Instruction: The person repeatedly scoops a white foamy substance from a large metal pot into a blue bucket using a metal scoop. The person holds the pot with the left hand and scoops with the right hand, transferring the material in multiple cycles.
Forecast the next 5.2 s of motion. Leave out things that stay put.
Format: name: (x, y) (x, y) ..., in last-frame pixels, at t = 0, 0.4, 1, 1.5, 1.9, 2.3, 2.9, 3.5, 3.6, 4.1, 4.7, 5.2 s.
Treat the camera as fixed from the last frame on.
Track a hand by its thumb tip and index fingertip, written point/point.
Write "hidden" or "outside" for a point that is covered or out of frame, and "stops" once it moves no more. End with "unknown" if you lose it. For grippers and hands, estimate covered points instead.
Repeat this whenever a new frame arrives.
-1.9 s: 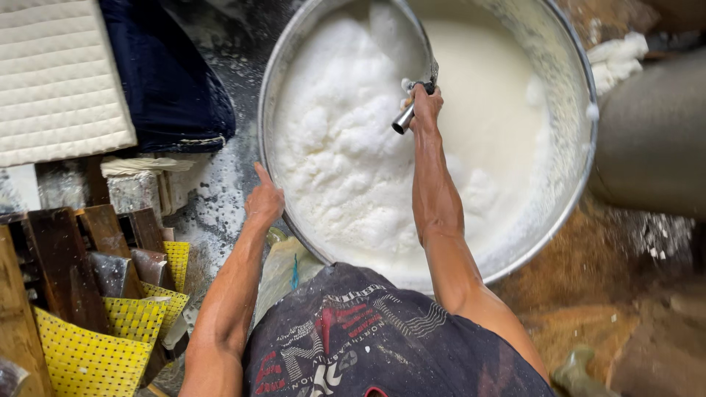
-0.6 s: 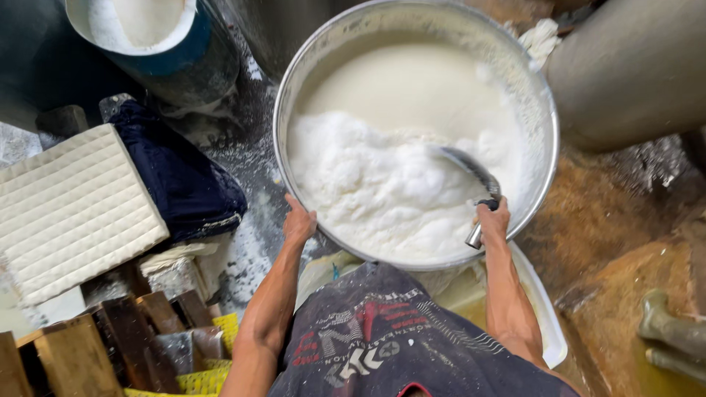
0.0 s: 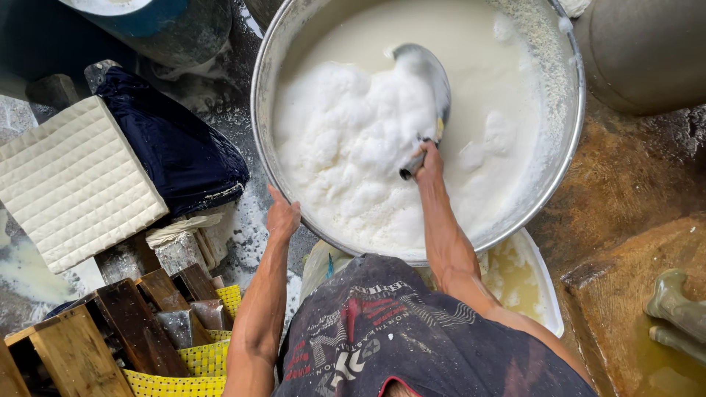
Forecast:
wide metal scoop with short handle: (427, 94) (366, 41) (378, 100) (453, 151) (454, 160) (412, 89) (348, 78) (440, 113) (453, 124) (445, 182) (430, 241) outside
left hand: (298, 203)/(263, 184) (295, 210)/(260, 193) (299, 200)/(264, 184) (307, 196)/(269, 176) (306, 199)/(269, 179) (299, 204)/(264, 186) (293, 211)/(257, 194) (298, 199)/(268, 178) (300, 196)/(273, 176) (309, 195)/(303, 196) (326, 257)/(327, 240) outside/(420, 372)
right hand: (420, 134)/(419, 132) (378, 73)/(381, 67) (393, 122)/(409, 83) (463, 177)/(481, 158) (452, 198)/(456, 193) (409, 128)/(407, 127) (368, 93)/(376, 54) (449, 131)/(469, 98) (456, 141)/(482, 109) (442, 196)/(468, 184) (413, 331)/(432, 312) outside

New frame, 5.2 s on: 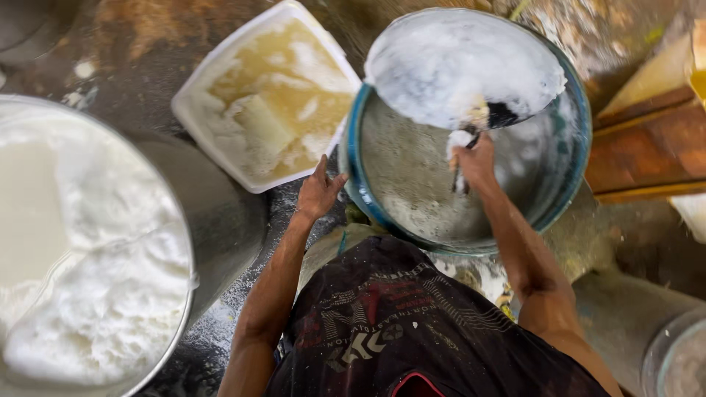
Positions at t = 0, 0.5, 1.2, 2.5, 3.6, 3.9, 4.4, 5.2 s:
wide metal scoop with short handle: (466, 75) (481, 128) (467, 116) (151, 171) (503, 106) (448, 122) (453, 94) (222, 157)
left hand: (344, 179)/(320, 158) (349, 188)/(343, 175) (280, 200)/(265, 192) (190, 292)/(181, 287) (374, 166)/(353, 136) (372, 167)/(351, 136) (261, 185)/(237, 176) (190, 288)/(174, 289)
right hand: (451, 144)/(454, 137) (449, 168)/(451, 168) (482, 177)/(487, 185) (221, 179)/(227, 180) (493, 154)/(494, 156) (434, 167)/(434, 170) (480, 152)/(487, 159) (287, 176)/(293, 177)

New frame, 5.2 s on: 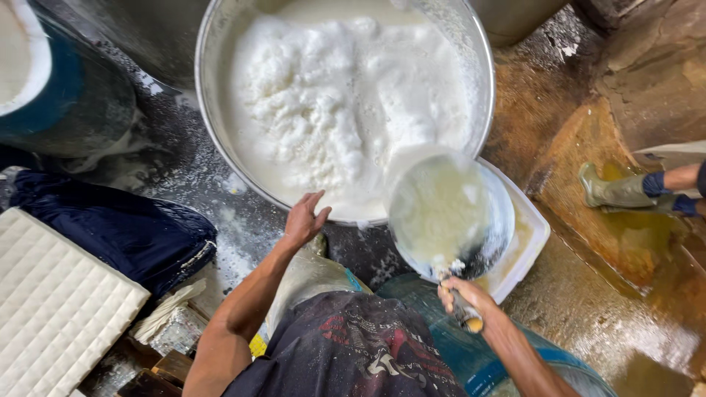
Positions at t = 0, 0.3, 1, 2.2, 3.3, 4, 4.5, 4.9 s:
wide metal scoop with short handle: (450, 221) (448, 168) outside outside (430, 149) outside (290, 19) (306, 66)
left hand: (328, 209)/(322, 191) (333, 206)/(326, 189) (483, 361)/(500, 336) (441, 290)/(445, 257) (283, 190)/(241, 175) (274, 203)/(234, 190) (273, 214)/(233, 201) (271, 207)/(231, 194)
right hand: (444, 283)/(444, 290) (445, 233)/(443, 240) outside outside (429, 205)/(431, 207) (400, 39)/(401, 35) (312, 37)/(317, 25) (332, 82)/(332, 44)

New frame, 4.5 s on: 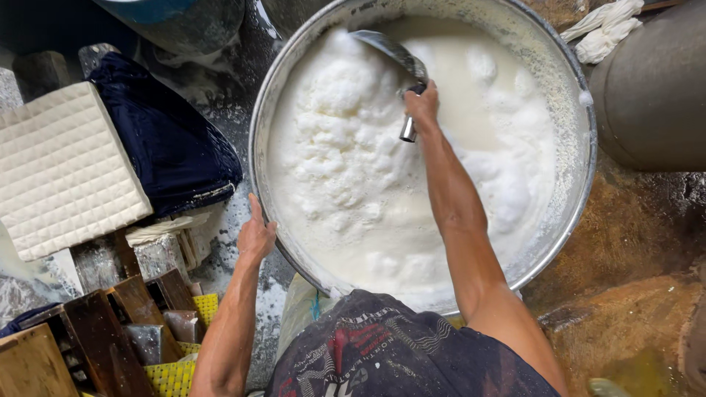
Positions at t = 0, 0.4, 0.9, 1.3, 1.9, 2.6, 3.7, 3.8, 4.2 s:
wide metal scoop with short handle: (395, 57) (381, 113) (449, 176) (485, 221) (458, 123) (359, 85) (476, 218) (476, 219) (465, 149)
left hand: (274, 224)/(247, 194) (275, 219)/(248, 187) (284, 211)/(256, 178) (285, 214)/(256, 181) (278, 219)/(251, 187) (274, 222)/(247, 191) (287, 208)/(260, 176) stops
right hand: (406, 87)/(420, 75) (397, 142)/(420, 104) (458, 208)/(492, 184) (472, 266)/(488, 258) (440, 164)/(439, 174) (371, 107)/(407, 80) (466, 263)/(482, 252) (463, 262)/(467, 262) (445, 190)/(442, 197)

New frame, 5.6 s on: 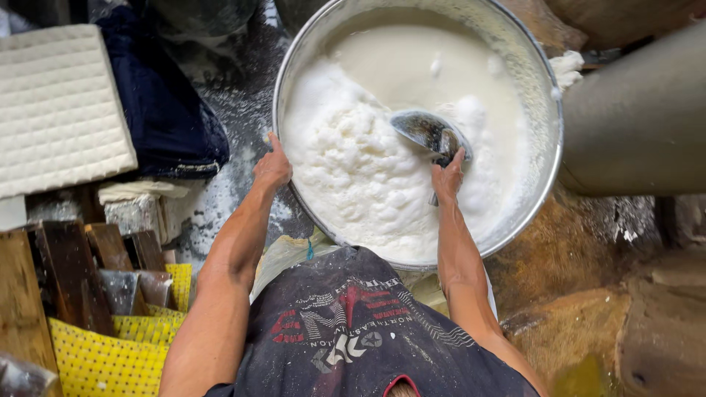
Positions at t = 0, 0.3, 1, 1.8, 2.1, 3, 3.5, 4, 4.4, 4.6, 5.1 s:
wide metal scoop with short handle: (432, 136) (463, 177) (450, 135) (368, 65) (370, 99) (448, 195) (439, 120) (399, 48) (372, 77) (385, 104) (440, 164)
left hand: (287, 164)/(265, 128) (293, 164)/(267, 127) (287, 169)/(262, 133) (277, 179)/(253, 146) (282, 172)/(257, 138) (292, 166)/(268, 129) (285, 170)/(261, 135) (278, 178)/(253, 144) (279, 176)/(254, 142) (281, 168)/(258, 134) (290, 165)/(265, 130)
right hand: (435, 162)/(467, 142) (462, 205)/(494, 195) (430, 171)/(427, 179) (378, 95)/(399, 78) (381, 127)/(405, 100) (437, 236)/(445, 233) (422, 157)/(420, 163) (399, 84)/(410, 76) (377, 100)/(409, 70) (392, 133)/(419, 105) (440, 194)/(468, 180)

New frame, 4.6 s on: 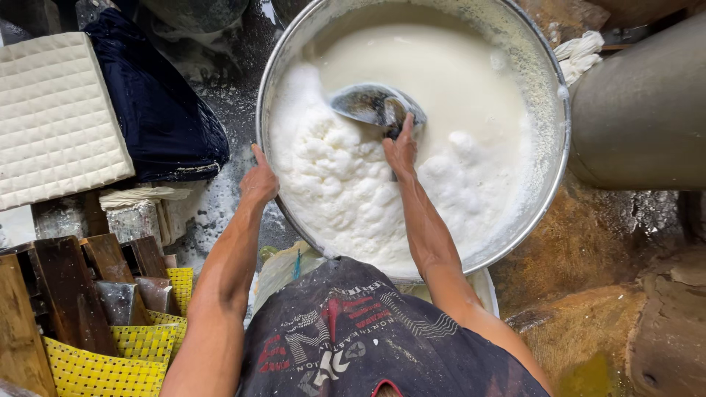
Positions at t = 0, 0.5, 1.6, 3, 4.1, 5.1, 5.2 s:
wide metal scoop with short handle: (378, 107) (438, 168) (421, 67) (450, 189) (400, 53) (470, 142) (478, 153)
right hand: (386, 137)/(414, 106) (437, 200)/(468, 185) (411, 108)/(412, 111) (443, 221)/(470, 214) (400, 95)/(409, 82) (471, 165)/(501, 143) (475, 176)/(506, 160)

